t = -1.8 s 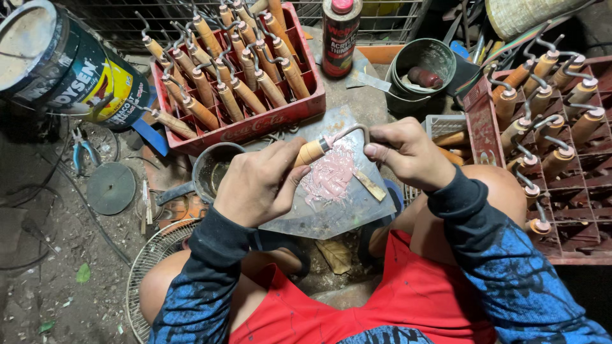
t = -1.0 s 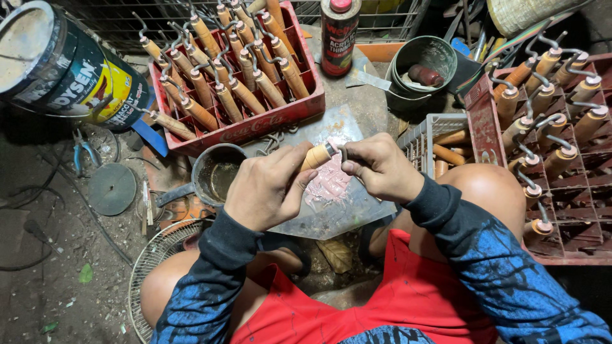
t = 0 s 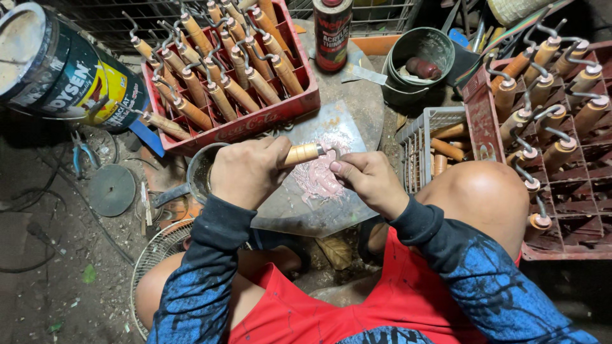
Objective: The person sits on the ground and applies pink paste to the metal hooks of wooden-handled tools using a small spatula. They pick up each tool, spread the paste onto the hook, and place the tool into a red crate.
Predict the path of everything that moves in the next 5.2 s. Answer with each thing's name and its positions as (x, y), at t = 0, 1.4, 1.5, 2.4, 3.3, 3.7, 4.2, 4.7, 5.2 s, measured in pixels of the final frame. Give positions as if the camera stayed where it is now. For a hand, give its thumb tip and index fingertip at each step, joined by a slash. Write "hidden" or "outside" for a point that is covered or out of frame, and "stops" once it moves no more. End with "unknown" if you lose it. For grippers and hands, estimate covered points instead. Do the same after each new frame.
wooden tool handle: (298, 154) (269, 149) (273, 150) (277, 155) (278, 155) (279, 169) (279, 160) (286, 169) (297, 172)
bent metal hook: (335, 149) (356, 129) (354, 129) (346, 136) (342, 141) (341, 145) (343, 139) (336, 149) (334, 159)
left hand: (292, 161)/(277, 156) (258, 150)/(253, 149) (261, 149)/(254, 152) (262, 151)/(257, 155) (272, 162)/(267, 152) (294, 189)/(275, 159) (282, 176)/(271, 154) (284, 175)/(292, 170) (292, 177)/(293, 189)
right hand: (335, 166)/(341, 179) (369, 146)/(374, 165) (364, 147)/(368, 165) (355, 153)/(362, 172) (352, 157)/(360, 175) (349, 159)/(353, 174) (350, 154)/(356, 169) (340, 166)/(348, 181) (335, 175)/(342, 188)

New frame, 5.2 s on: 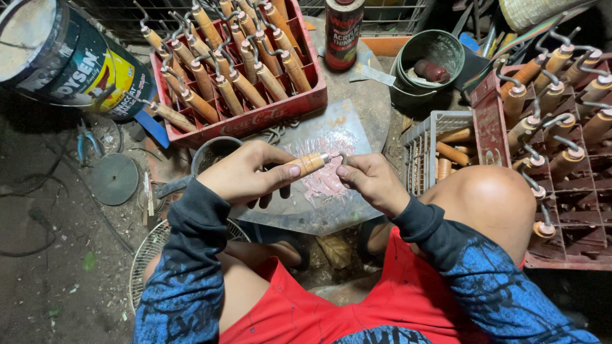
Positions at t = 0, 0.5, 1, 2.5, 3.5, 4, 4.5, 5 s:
wooden tool handle: (304, 166) (307, 175) (311, 162) (317, 168) (304, 164) (305, 158) (314, 162) (319, 166)
bent metal hook: (340, 155) (339, 165) (341, 148) (342, 154) (350, 145) (350, 142) (352, 147) (349, 154)
left hand: (299, 170)/(299, 183) (300, 174)/(303, 193) (309, 173)/(320, 174) (324, 180)/(310, 169) (304, 181)/(293, 158) (307, 175)/(294, 151) (308, 180)/(300, 161) (311, 185)/(302, 168)
right hand: (341, 171)/(347, 185) (337, 178)/(343, 184) (343, 161)/(344, 166) (342, 165)/(354, 169) (352, 159)/(372, 163) (351, 157)/(371, 163) (350, 164)/(377, 172) (346, 169)/(371, 178)

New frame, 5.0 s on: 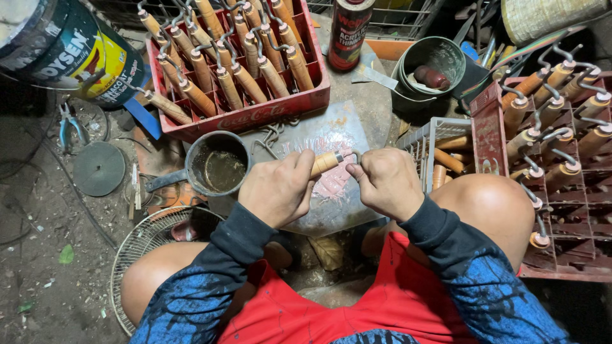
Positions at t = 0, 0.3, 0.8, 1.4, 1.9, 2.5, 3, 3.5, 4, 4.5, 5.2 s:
wooden tool handle: (322, 163) (324, 165) (320, 179) (323, 170) (323, 167) (322, 163) (319, 156) (315, 149) (315, 144) stops
bent metal hook: (353, 153) (348, 159) (348, 163) (330, 127) (328, 125) (326, 121) (322, 119) (321, 116) (325, 115) (329, 119) (336, 122)
left hand: (313, 182)/(305, 164) (305, 183)/(305, 167) (336, 198)/(331, 182) (339, 174)/(329, 172) (341, 169)/(339, 159) (338, 168)/(332, 161) (328, 166)/(311, 160) (315, 168)/(304, 149) (309, 159)/(303, 144) (301, 151)/(302, 140) (302, 151)/(305, 126)
right hand: (349, 168)/(373, 178) (341, 174)/(363, 184) (350, 172)/(363, 170) (355, 170)/(345, 138) (353, 176)/(341, 144) (353, 180)/(340, 147) (352, 182)/(337, 146) (354, 181)/(335, 143) (356, 176)/(337, 140) stops

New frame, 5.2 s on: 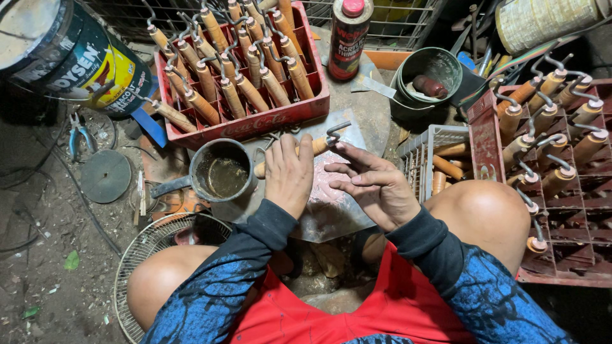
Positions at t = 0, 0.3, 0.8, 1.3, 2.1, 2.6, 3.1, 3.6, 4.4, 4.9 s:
wooden tool handle: (311, 149) (312, 147) (324, 149) (324, 148) (322, 159) (316, 158) (296, 146) (313, 162) (348, 203) (345, 200)
bent metal hook: (335, 130) (337, 130) (352, 130) (351, 130) (326, 118) (328, 120) (304, 85) (340, 121) (365, 182) (369, 177)
left hand: (302, 158)/(305, 134) (303, 160)/(306, 130) (315, 169)/(322, 133) (314, 167)/(319, 133) (323, 170)/(323, 144) (310, 164)/(326, 153) (285, 148)/(310, 126) (300, 164)/(326, 165) (351, 202)/(357, 208) (342, 190)/(347, 206)
right hand: (357, 179)/(337, 149) (357, 174)/(338, 148) (360, 169)/(343, 145) (361, 171)/(346, 144) (373, 164)/(358, 138) (375, 173)/(361, 142) (365, 173)/(355, 166) (381, 132)/(389, 86) (420, 134)/(397, 79) (450, 112)/(390, 73)

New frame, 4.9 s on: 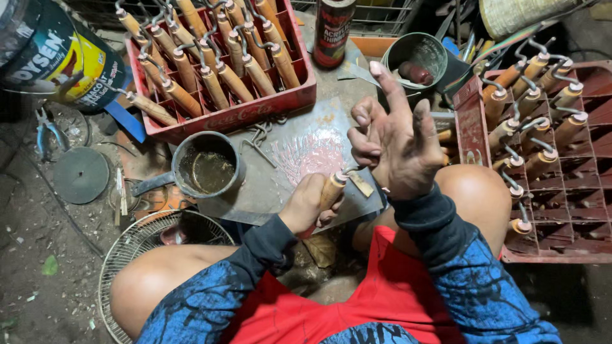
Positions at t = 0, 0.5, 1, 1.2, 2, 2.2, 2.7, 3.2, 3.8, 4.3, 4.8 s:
wooden tool handle: (330, 193) (314, 168) (295, 155) (299, 159) (302, 157) (300, 156) (298, 147) (286, 130) (284, 132) (282, 149) (284, 155)
bent metal hook: (354, 169) (342, 139) (324, 119) (329, 124) (329, 125) (328, 123) (318, 113) (312, 96) (308, 93) (306, 86) (309, 97)
left hand: (327, 183)/(332, 199) (306, 179)/(308, 171) (285, 146)/(293, 165) (290, 142)/(300, 160) (290, 143)/(296, 165) (290, 138)/(296, 155) (288, 132)/(289, 149) (296, 137)/(281, 117) (294, 142)/(277, 117) (266, 117)/(297, 123) (266, 119)/(297, 135)
right hand: (432, 102)/(373, 63) (419, 103)/(378, 88) (376, 131)/(329, 137) (375, 132)/(332, 136) (375, 135)/(331, 139) (375, 134)/(331, 136) (374, 145)/(336, 139) (388, 128)/(363, 130) (362, 146)/(352, 138) (359, 147)/(347, 139) (355, 149)/(342, 141)

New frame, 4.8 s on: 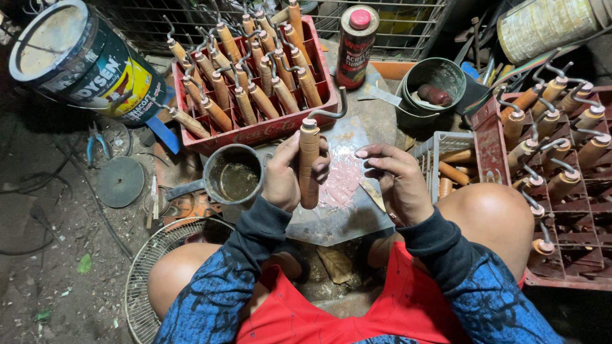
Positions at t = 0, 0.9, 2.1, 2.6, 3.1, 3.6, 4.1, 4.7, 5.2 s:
bent metal hook: (335, 112) (339, 114) (340, 122) (338, 124) (339, 132) (355, 144) (350, 135) (338, 121) (337, 125)
bent metal hook: hidden hidden hidden hidden hidden hidden (349, 150) (334, 154) hidden
left hand: (294, 132)/(322, 147) (296, 132)/(322, 146) (290, 140)/(320, 152) (287, 142)/(317, 150) (288, 148)/(318, 158) (302, 152)/(326, 168) (295, 147)/(322, 155) (284, 135)/(312, 151) (287, 140)/(314, 154)
right hand: (376, 161)/(364, 154) (378, 160)/(367, 153) (326, 174)/(327, 154) (340, 175)/(344, 172) (345, 170)/(341, 168) (337, 164)/(326, 147) (343, 155)/(340, 129) (355, 166)/(338, 155) (357, 126)/(338, 146)

